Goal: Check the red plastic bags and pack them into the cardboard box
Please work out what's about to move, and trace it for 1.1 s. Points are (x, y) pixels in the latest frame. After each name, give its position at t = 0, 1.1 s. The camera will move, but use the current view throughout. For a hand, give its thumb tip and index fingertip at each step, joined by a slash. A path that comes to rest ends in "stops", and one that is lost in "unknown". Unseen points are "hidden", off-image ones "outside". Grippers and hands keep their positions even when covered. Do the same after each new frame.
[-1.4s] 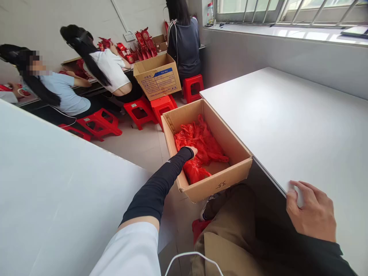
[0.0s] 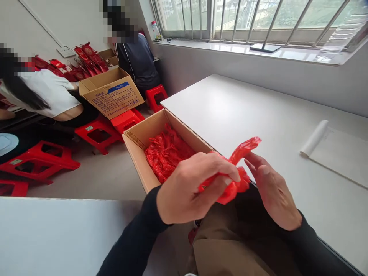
small knotted red plastic bag: (229, 181) (256, 212)
left hand: (229, 181)/(241, 186) (244, 174)/(238, 166)
right hand: (257, 166)/(242, 154) (267, 211)/(259, 215)

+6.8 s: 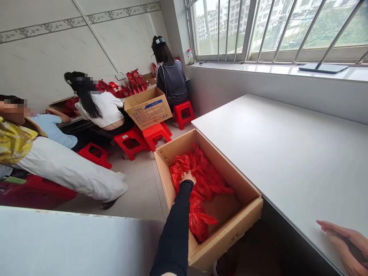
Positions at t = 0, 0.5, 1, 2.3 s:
left hand: (196, 173)/(192, 171) (193, 167)/(190, 163) (176, 179)/(172, 175) (155, 181)/(154, 184)

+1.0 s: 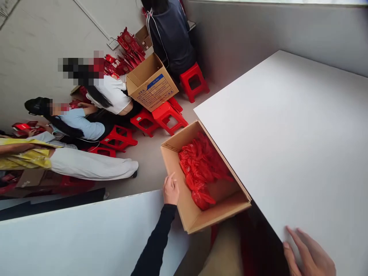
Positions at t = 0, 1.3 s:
left hand: (177, 179)/(174, 173) (162, 176)/(162, 176)
right hand: (286, 256)/(287, 235) (265, 250)/(289, 250)

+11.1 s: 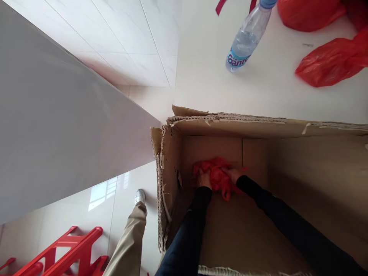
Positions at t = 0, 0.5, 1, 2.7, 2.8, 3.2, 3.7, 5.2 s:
bunch of red plastic bags: (217, 176) (257, 243) hidden outside outside outside outside outside
left hand: (213, 177)/(209, 171) (222, 269)/(232, 251) unknown

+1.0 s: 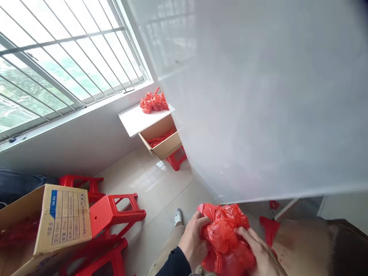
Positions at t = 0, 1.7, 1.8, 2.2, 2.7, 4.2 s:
bunch of red plastic bags: (224, 236) (166, 106) (174, 103) (182, 102) (173, 99) (165, 84)
right hand: (243, 256)/(231, 232) (167, 104)/(167, 103) (175, 102)/(174, 101) (184, 99)/(183, 99) (175, 94)/(174, 95) (169, 83)/(168, 82)

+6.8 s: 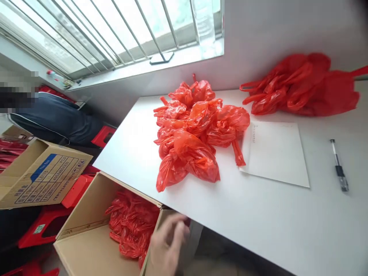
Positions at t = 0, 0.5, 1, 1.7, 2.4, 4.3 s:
knotted red plastic bag: (174, 163) (170, 172) (198, 234) (238, 250) (271, 241) (273, 246)
crumpled red plastic bag: (201, 161) (201, 161) (229, 180) (230, 173) stops
left hand: (184, 220)/(186, 216) (158, 179)/(157, 175) (170, 252)/(172, 235) (216, 239)/(216, 230) (241, 234)/(255, 220) (253, 249)/(259, 240)

